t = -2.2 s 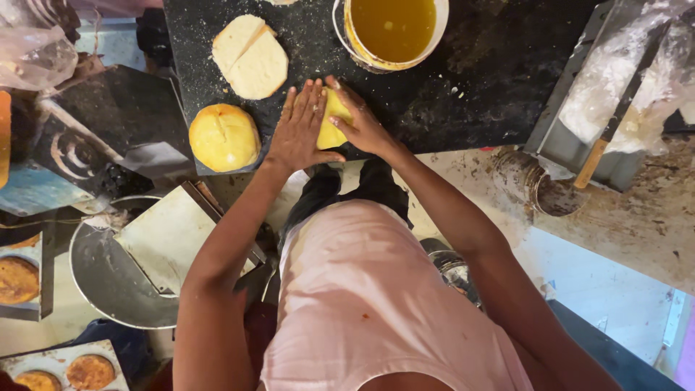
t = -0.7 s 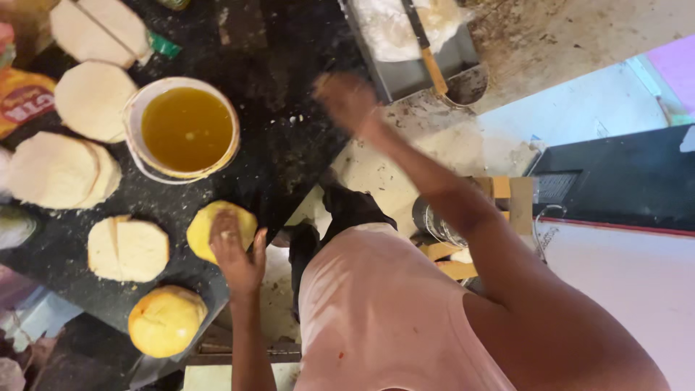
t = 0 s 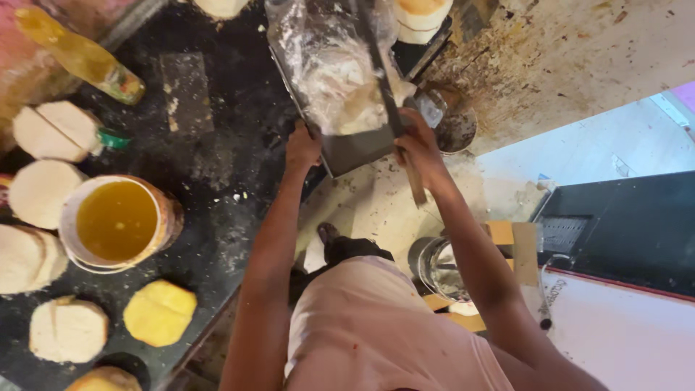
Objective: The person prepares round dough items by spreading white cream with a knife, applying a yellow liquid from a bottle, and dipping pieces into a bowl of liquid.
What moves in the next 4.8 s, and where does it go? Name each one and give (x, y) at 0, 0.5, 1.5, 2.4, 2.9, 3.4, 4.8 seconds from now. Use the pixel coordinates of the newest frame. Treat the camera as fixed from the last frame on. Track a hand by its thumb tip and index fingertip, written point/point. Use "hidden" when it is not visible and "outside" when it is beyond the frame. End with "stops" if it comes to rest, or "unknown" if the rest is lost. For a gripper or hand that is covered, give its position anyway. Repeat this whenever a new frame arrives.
long knife with wooden handle: (392, 109) (418, 115) (428, 124) (441, 113) (430, 124) (346, 202) (229, 296)
metal tray with plastic bag of white cream: (342, 87) (350, 97) (365, 102) (378, 96) (382, 95) (274, 135) (274, 135)
left hand: (315, 126)/(309, 130) (347, 149)/(320, 144) (364, 143)/(309, 130) (368, 137)/(315, 127) (370, 134)/(315, 123) (290, 219)/(285, 211) (137, 366)/(150, 333)
right hand: (400, 141)/(399, 112) (446, 147)/(443, 125) (442, 142)/(434, 124) (459, 125)/(451, 111) (450, 144)/(441, 126) (391, 218)/(372, 204) (267, 300)/(262, 299)

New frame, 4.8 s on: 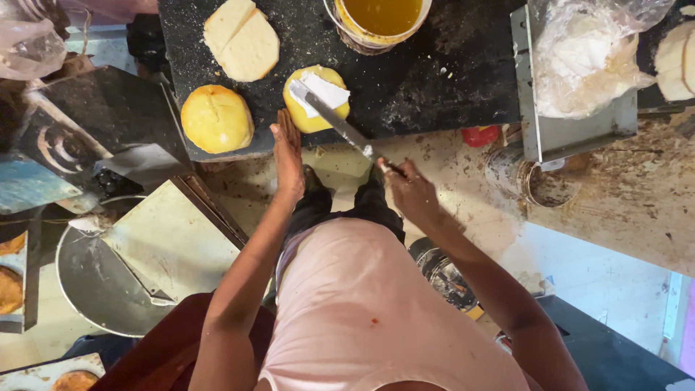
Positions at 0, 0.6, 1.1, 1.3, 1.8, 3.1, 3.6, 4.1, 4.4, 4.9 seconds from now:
long knife with wooden handle: (364, 147) (382, 141) (378, 143) (366, 157) (382, 160) (415, 134) (406, 156) (402, 142) (396, 155) (391, 167)
left hand: (272, 126)/(281, 111) (269, 128)/(281, 111) (270, 126)/(281, 109) (270, 126)/(282, 108) (273, 126)/(285, 109) (274, 125)/(288, 106) (278, 124)/(288, 105) (277, 124)/(290, 105) (276, 122)/(290, 104) (270, 114)/(284, 97)
right hand: (392, 179)/(386, 174) (401, 167)/(399, 163) (395, 184)/(391, 176) (383, 192)/(374, 174) (397, 194)/(393, 186) (424, 166)/(417, 152) (422, 189)/(417, 180) (408, 172)/(402, 159) (403, 192)/(399, 183) (396, 196)/(394, 180)

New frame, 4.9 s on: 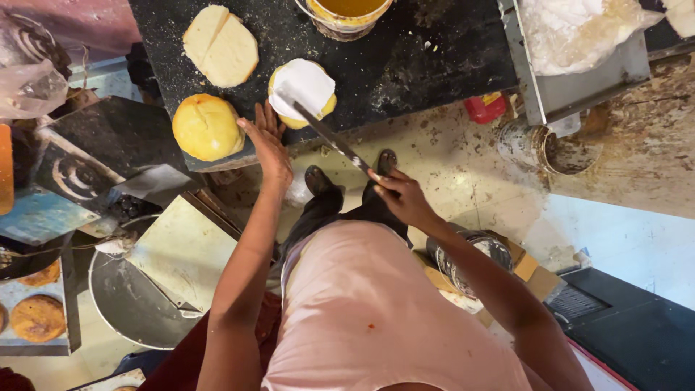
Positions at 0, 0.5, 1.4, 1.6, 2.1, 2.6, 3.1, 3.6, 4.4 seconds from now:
long knife with wooden handle: (354, 160) (373, 164) outside (675, 35) stops
yellow plastic bottle: hidden hidden hidden hidden outside outside (360, 95) (246, 157) (253, 162)
left hand: (240, 122)/(257, 102) (243, 125)/(254, 100) (363, 124)/(333, 95) (365, 122)/(330, 99) (349, 167)/(312, 160) (310, 148)/(271, 133) (380, 138)/(340, 72) (262, 185)/(212, 148) (256, 189)/(219, 147)
right hand: (378, 188)/(373, 172) (394, 197)/(388, 181) (619, 72)/(633, 56) (618, 32)/(636, 8) outside outside (351, 121)/(342, 59) (397, 107)/(391, 69) (419, 102)/(416, 69)

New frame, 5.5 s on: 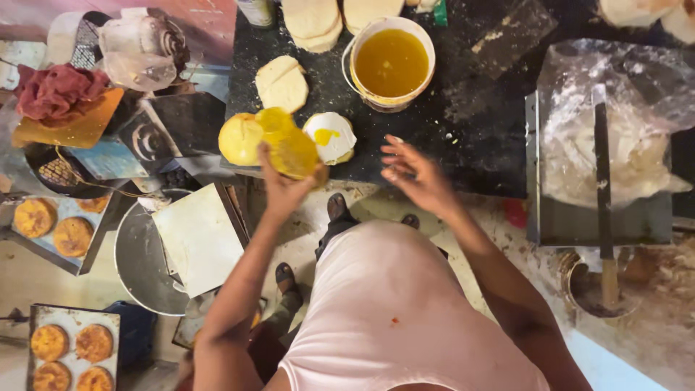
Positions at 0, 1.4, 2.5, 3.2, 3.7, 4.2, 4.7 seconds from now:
yellow plastic bottle: (291, 150) (501, 82) stops
pale half-round cake slice: (287, 90) (287, 90) (287, 90) (287, 90) (292, 82) (319, 73) (382, 68)
left hand: (315, 178)/(270, 142) (353, 124)/(348, 106) (404, 121)/(393, 90) (269, 150)/(261, 133) (223, 127)/(215, 110) (316, 96)/(314, 82) (309, 138)/(306, 125)
right hand: (388, 174)/(392, 136) (552, 147)/(570, 140) outside (306, 101)/(322, 85) (299, 84)/(306, 75) (320, 69)/(323, 56) (379, 52)/(378, 42)

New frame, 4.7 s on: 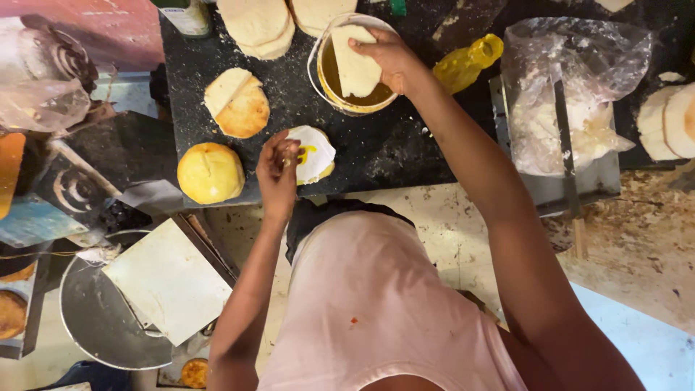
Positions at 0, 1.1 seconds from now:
pale half-round cake slice: (356, 61) (372, 46)
left hand: (294, 149)/(286, 134) (330, 96)/(337, 89)
right hand: (349, 43)/(344, 31) (365, 26)/(361, 11)

